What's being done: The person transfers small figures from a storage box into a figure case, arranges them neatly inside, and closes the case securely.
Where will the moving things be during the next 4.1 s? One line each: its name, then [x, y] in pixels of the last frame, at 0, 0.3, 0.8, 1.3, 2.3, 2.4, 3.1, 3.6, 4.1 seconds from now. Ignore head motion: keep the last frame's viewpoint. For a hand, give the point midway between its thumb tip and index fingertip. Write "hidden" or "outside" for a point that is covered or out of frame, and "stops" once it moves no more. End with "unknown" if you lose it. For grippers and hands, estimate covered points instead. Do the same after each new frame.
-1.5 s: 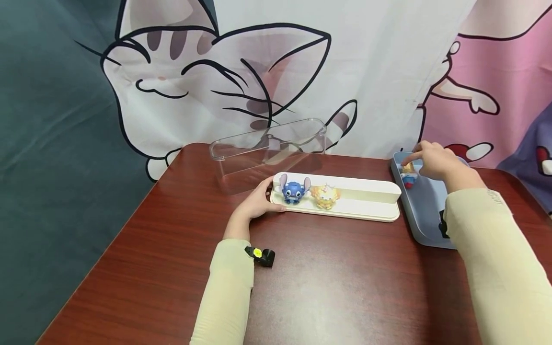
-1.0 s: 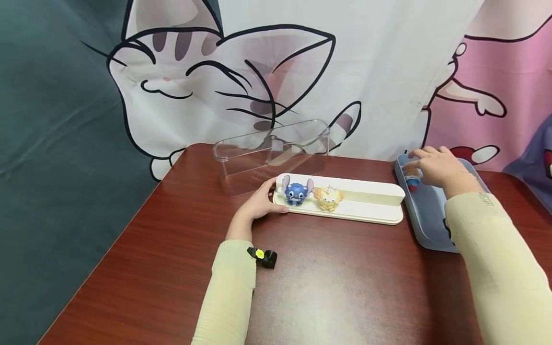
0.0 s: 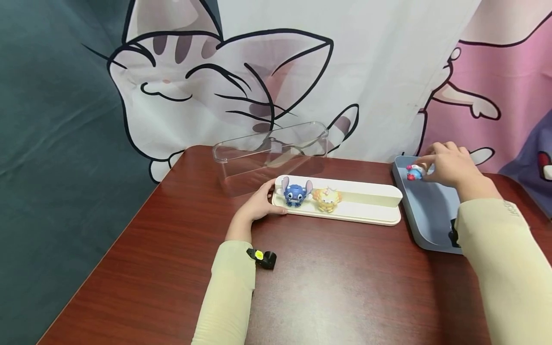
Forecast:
blue ice cream figure with red cherry: [417, 172] [416, 163] [412, 150] [410, 144] [394, 147] [393, 147] [380, 156] [373, 164] [369, 171]
right hand: [420, 172] [419, 167] [413, 156] [413, 145] [396, 143] [395, 144] [384, 155] [376, 163] [370, 171]

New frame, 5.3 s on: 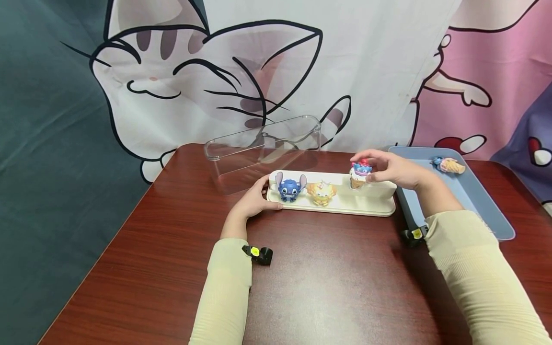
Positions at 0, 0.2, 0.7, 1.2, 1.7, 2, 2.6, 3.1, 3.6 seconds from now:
blue ice cream figure with red cherry: [360, 173] [360, 175] [359, 175] [357, 174] [356, 175] [355, 173] [351, 184] [348, 188] [348, 190]
right hand: [359, 169] [360, 170] [359, 172] [359, 169] [360, 172] [359, 170] [355, 181] [353, 187] [353, 189]

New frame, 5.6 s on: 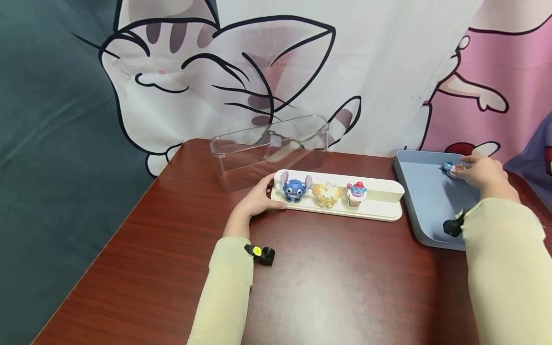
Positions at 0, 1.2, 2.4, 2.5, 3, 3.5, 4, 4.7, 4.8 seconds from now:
blue figure on pink ice cream cone: [455, 171] [455, 161] [439, 149] [435, 150] [417, 162] [406, 167] [390, 180] [386, 187] [386, 187]
right hand: [458, 165] [454, 166] [446, 150] [442, 151] [424, 163] [415, 169] [397, 181] [393, 185] [392, 185]

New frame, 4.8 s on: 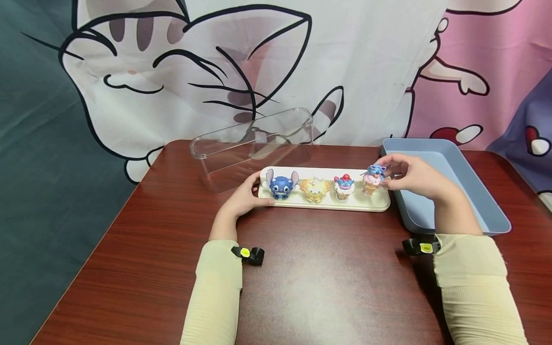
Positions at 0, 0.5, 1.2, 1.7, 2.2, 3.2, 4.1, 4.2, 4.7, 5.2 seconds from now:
blue figure on pink ice cream cone: [373, 179] [370, 185] [369, 188] stops
clear plastic case cover: [253, 146] [253, 146] [253, 146] [253, 146] [253, 146] [253, 146] [252, 151] [254, 149] [277, 115] [325, 131]
left hand: [269, 187] [268, 187] [268, 186] [269, 186] [269, 186] [190, 135] [209, 153] [209, 149] [219, 124] [252, 122]
right hand: [379, 177] [377, 182] [377, 188] [377, 189] [377, 188] [437, 154] [427, 155] [427, 153] [418, 129] [416, 126]

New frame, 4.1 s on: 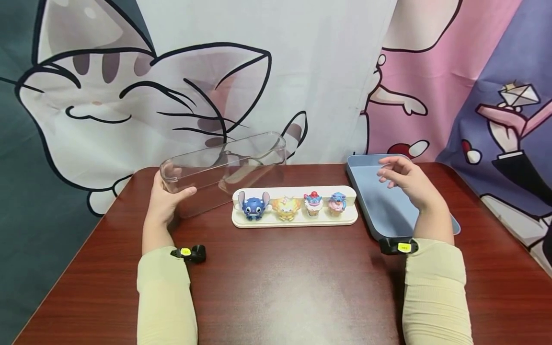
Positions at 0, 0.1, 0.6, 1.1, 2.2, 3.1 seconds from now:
clear plastic case cover: [224, 172] [226, 171] [245, 139] [291, 151] [298, 177] [298, 188]
left hand: [181, 177] [181, 173] [190, 148] [221, 146] [237, 170] [240, 180]
right hand: [381, 168] [381, 166] [370, 146] [367, 144] [364, 171] [359, 183]

